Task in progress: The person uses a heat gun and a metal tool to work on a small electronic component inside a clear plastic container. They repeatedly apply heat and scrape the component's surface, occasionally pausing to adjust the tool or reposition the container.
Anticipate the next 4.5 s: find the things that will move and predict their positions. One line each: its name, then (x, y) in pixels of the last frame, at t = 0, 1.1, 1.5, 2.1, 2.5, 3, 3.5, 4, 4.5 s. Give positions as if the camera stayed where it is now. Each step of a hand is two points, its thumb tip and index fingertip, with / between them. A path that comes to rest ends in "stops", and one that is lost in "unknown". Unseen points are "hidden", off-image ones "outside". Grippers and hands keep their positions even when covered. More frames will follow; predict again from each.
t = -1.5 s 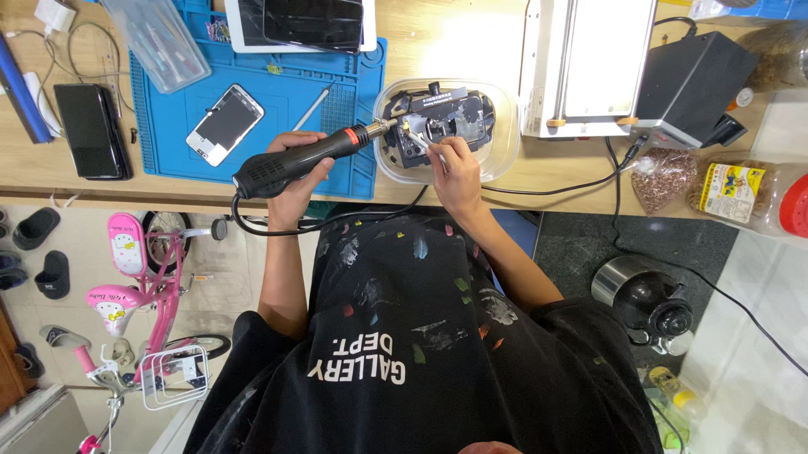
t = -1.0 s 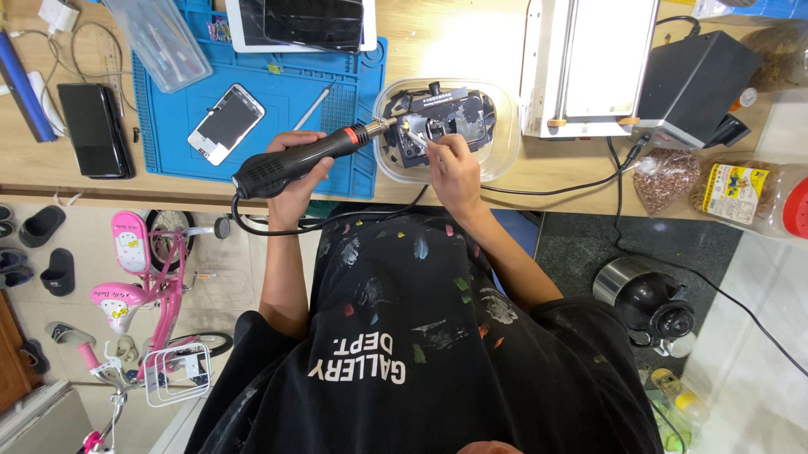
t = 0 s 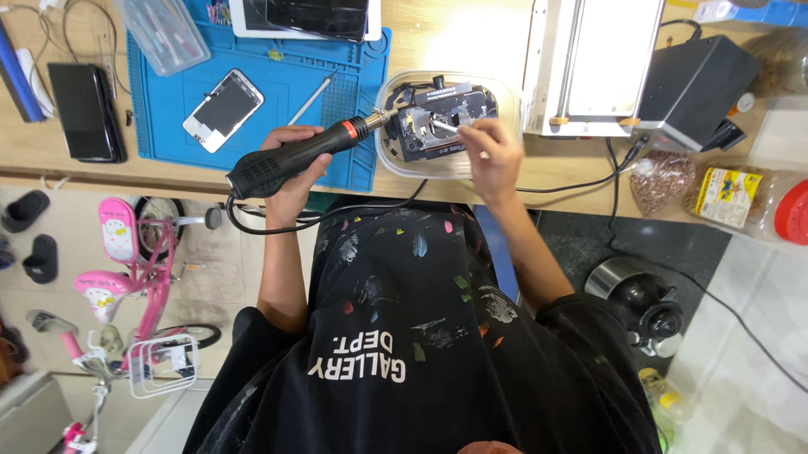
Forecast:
black heat gun: (304, 153) (311, 167) stops
thin metal scraping tool: (451, 129) (414, 56) (407, 60) (397, 67) (410, 61) (415, 67) (419, 61) stops
left hand: (329, 156)/(309, 135) (340, 166)/(317, 149) stops
right hand: (460, 133)/(461, 126) (413, 46)/(415, 40) (406, 48)/(409, 44) (396, 52)/(380, 37) (411, 44)/(400, 23) (413, 53)/(404, 30) (419, 43)/(409, 24) (421, 46)/(412, 27) (424, 41)/(417, 22)

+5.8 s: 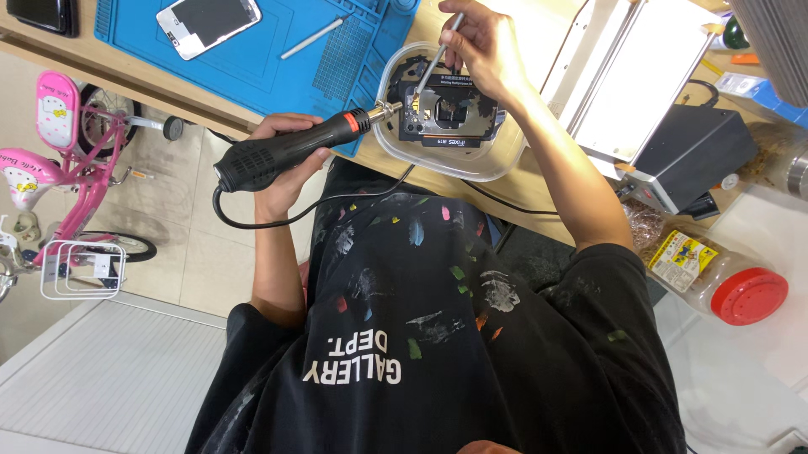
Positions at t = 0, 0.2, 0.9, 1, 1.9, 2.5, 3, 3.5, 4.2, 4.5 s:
thin metal scraping tool: (437, 55) (434, 55) (426, 61) (424, 66) (423, 67) (426, 65) (441, 62) (457, 110) (459, 110) (452, 115)
right hand: (443, 35)/(441, 8) (442, 35)/(439, 8) (432, 37)/(424, 12) (430, 39)/(422, 14) (427, 46)/(416, 15) (430, 34)/(421, 18) (451, 35)/(444, 14) (485, 96)/(485, 78) (486, 100)/(485, 81) (476, 99)/(473, 83)

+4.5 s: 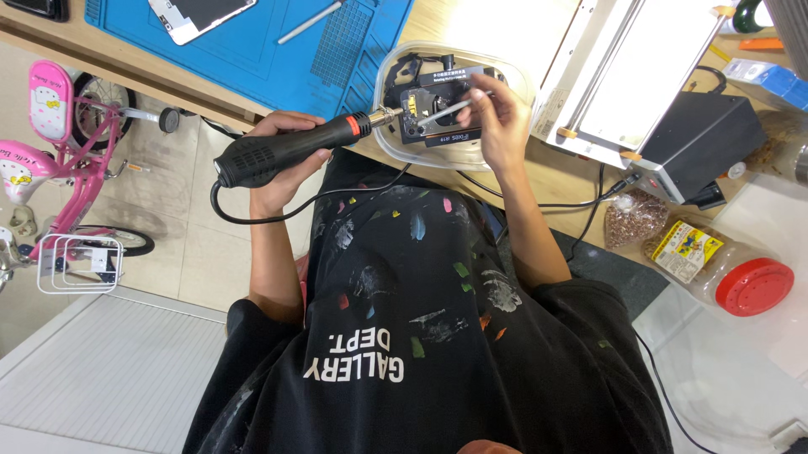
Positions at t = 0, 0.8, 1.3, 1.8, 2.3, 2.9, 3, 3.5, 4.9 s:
right hand: (476, 92)/(473, 76) (501, 93)/(502, 75) (488, 93)/(488, 74) (493, 92)/(493, 73) (487, 94)/(485, 76) (485, 99)/(482, 83) (485, 98)/(482, 83) (483, 111)/(477, 99) (493, 107)/(493, 91)

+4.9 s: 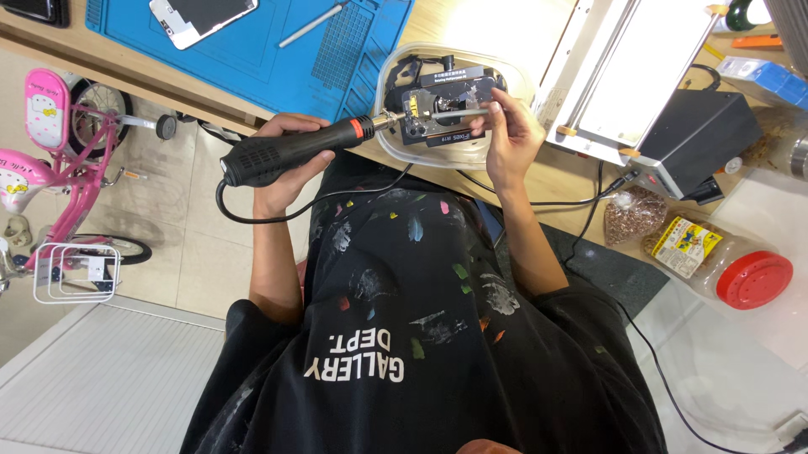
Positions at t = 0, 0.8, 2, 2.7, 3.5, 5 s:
right hand: (493, 104)/(493, 89) (478, 84)/(475, 74) (490, 99)/(487, 89) (475, 86)/(478, 83) (479, 89)/(479, 88) (466, 101)/(467, 100)

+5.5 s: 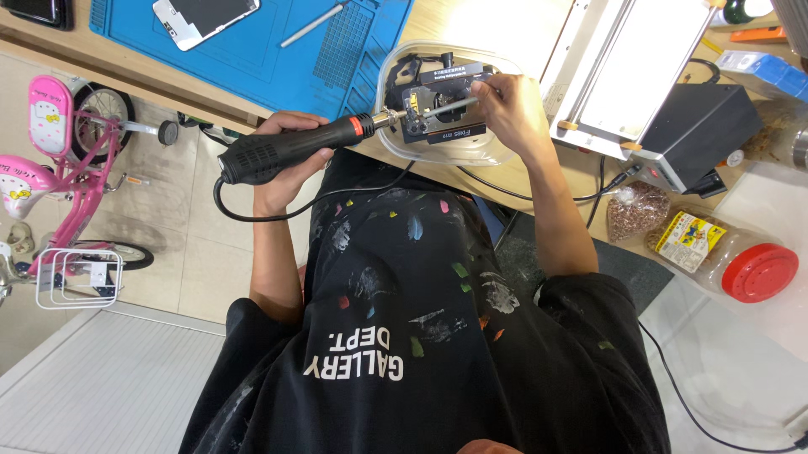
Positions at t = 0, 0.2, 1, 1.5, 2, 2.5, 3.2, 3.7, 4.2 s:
thin metal scraping tool: (457, 105) (450, 106) (455, 119) (450, 132) (442, 134) (443, 135) (443, 130) (441, 130) (437, 132)
right hand: (472, 82)/(478, 107) (467, 89)/(466, 94) (476, 113)/(472, 116) (460, 138)/(464, 133) (460, 136)/(456, 148) (461, 132)/(456, 150) (462, 126)/(458, 140) (463, 127)/(455, 143) (456, 136)/(455, 134)

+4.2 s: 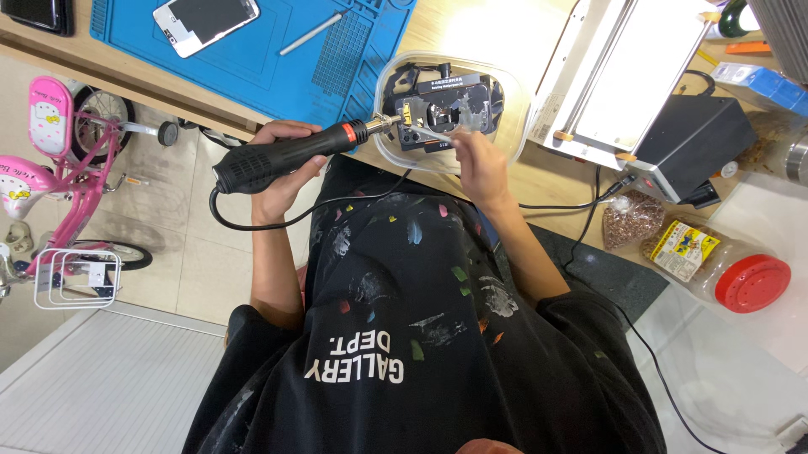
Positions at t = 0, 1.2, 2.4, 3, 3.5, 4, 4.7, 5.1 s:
black heat gun: (298, 151) (294, 151) (315, 126) (344, 130) (340, 132) (340, 122) (332, 125) (361, 140)
thin metal scraping tool: (437, 135) (517, 63) (562, 170) hidden hidden (521, 122) (488, 91) (581, 159)
clear plastic container holding a phone clamp: (452, 112) (452, 112) (452, 112) (456, 139) (447, 145) (445, 138) (446, 133) (448, 125)
left hand: (325, 156)/(305, 133) (322, 156)/(301, 133) (337, 146)/(297, 122) (364, 149)/(339, 148) (357, 145)/(337, 145) (354, 141)/(338, 139) (352, 144)/(332, 140) (374, 163)/(368, 160)
right hand: (456, 139)/(454, 137) (529, 54)/(525, 50) (567, 145)/(557, 134) (495, 139)/(487, 107) (493, 119)/(479, 95) (505, 123)/(510, 107) (482, 96)/(486, 90) (564, 152)/(563, 143)

